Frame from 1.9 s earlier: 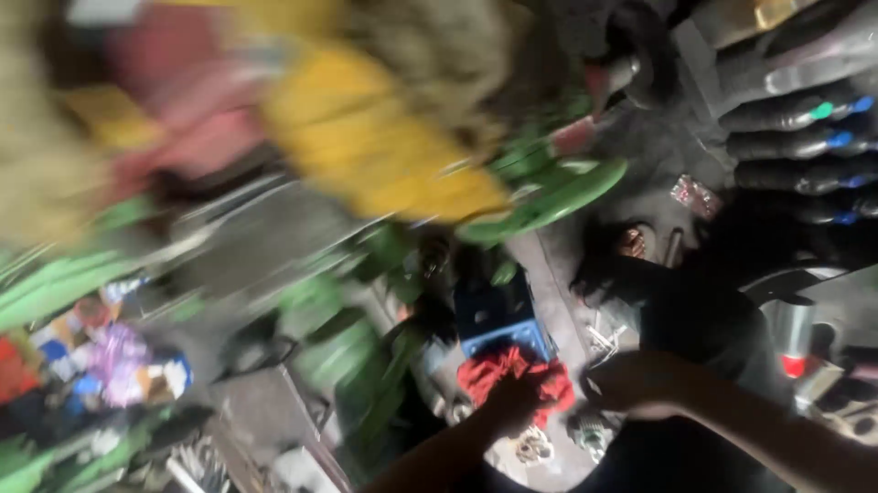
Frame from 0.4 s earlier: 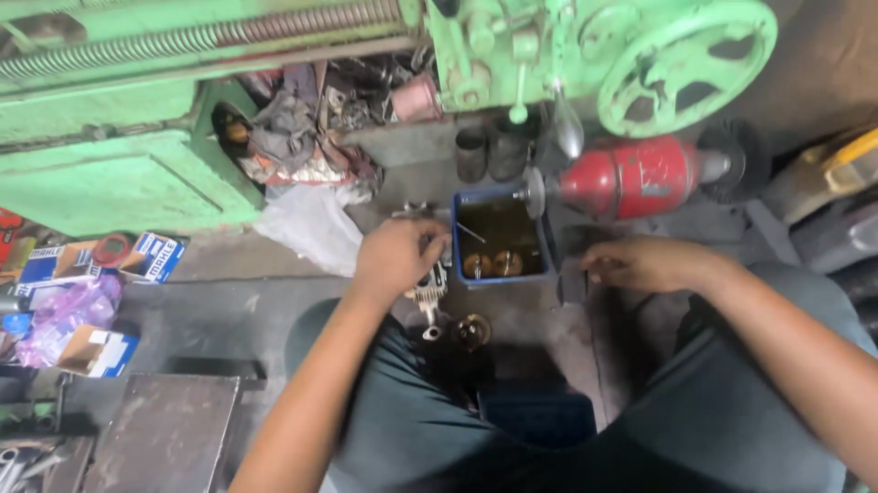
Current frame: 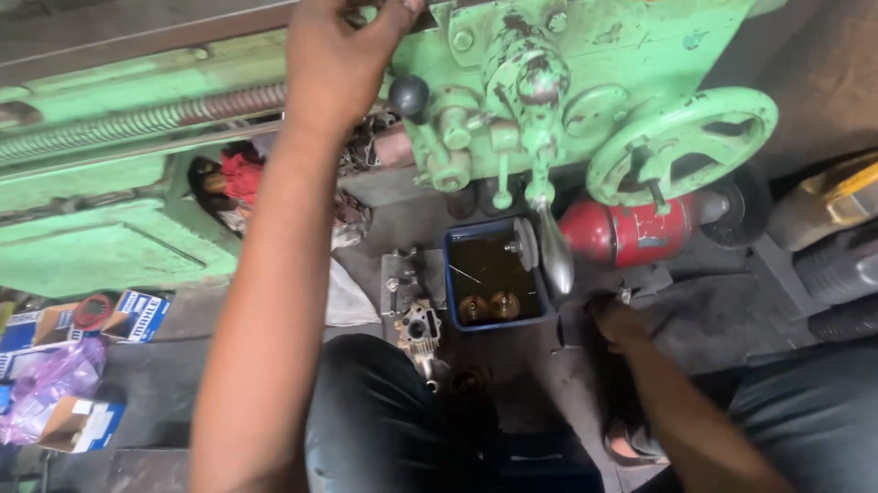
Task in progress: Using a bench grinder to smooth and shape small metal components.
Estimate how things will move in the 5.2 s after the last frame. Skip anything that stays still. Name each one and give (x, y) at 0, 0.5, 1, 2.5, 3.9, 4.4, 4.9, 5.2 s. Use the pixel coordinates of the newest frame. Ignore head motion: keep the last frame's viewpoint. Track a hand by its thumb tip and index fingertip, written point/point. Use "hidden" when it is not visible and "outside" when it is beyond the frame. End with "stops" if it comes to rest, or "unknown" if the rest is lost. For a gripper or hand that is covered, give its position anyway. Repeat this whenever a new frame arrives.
small metal cylinder: hidden (393, 240) hidden (555, 252) (567, 248) stops
green lathe crank with steel grip: (549, 226) (549, 226) (549, 226) (452, 144) (312, 240) (312, 240) hidden hidden
left hand: (401, 4)/outside (401, 236)/(412, 236) (557, 298)/(554, 290) (433, 145)/(494, 169) (557, 254)/(561, 253) (555, 258)/(557, 255) (555, 250)/(557, 249) (553, 249)/(557, 247)
right hand: (591, 309)/(600, 312) (610, 299)/(626, 301) (609, 280)/(593, 257) (557, 262)/(563, 250) (565, 250)/(572, 247) (566, 251)/(570, 247) (568, 248)/(572, 241) (565, 250)/(571, 249)

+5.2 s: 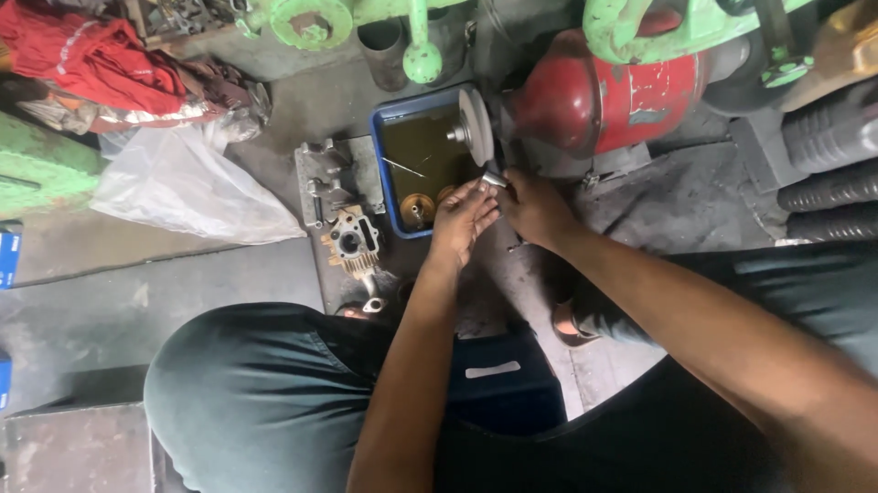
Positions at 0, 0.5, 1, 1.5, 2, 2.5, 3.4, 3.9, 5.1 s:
right hand: (496, 191)/(504, 188) (498, 185)/(505, 181) (494, 184)/(498, 195) (493, 182)/(503, 188) (496, 178)/(494, 193) (494, 182)/(503, 184) (497, 179)/(497, 183) (501, 173)/(505, 194) (496, 179)/(496, 184)

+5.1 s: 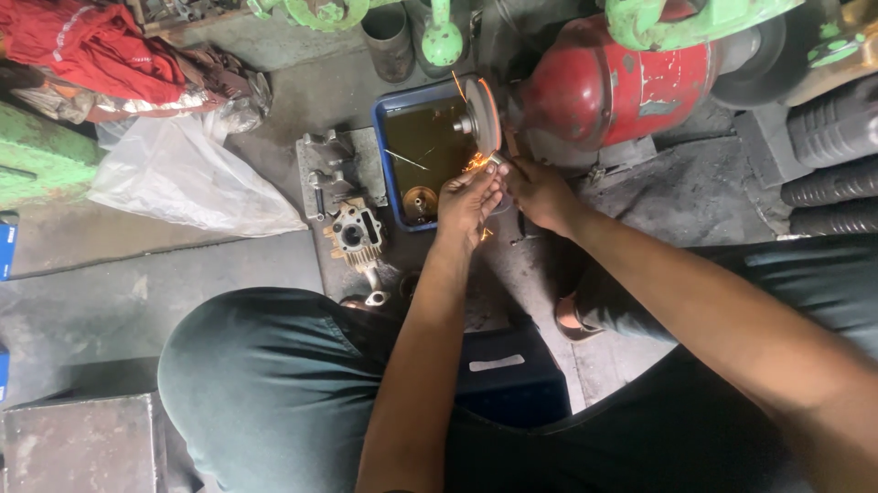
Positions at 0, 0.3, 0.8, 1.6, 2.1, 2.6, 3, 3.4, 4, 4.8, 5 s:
right hand: (500, 168)/(500, 173) (505, 159)/(509, 188) (505, 171)/(509, 171) (503, 171)/(508, 174) (511, 155)/(508, 186) (508, 165)/(505, 174) (515, 151)/(515, 186) (503, 170)/(506, 167) (507, 163)/(514, 186) (505, 166)/(508, 174) (502, 171)/(504, 180)

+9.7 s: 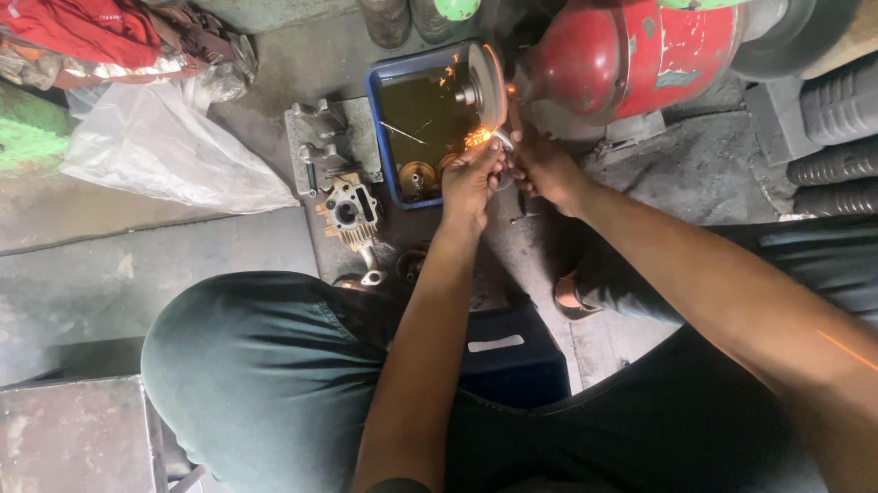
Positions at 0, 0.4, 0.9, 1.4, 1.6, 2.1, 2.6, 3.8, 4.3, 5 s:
left hand: (497, 142)/(501, 148) (493, 146)/(498, 142) (494, 144)/(496, 146) (491, 145)/(496, 143) (493, 143)/(497, 143) (494, 145)/(499, 144) (494, 144)/(499, 142) (487, 153)/(489, 147) (485, 141)/(487, 141) (480, 147)/(485, 143)
right hand: (514, 131)/(510, 157) (503, 149)/(507, 144) (514, 133)/(511, 163) (504, 143)/(507, 142) (508, 138)/(505, 151) (511, 132)/(512, 152) (515, 130)/(512, 159) (499, 161)/(508, 149) (492, 155)/(497, 144) (495, 152)/(502, 147)

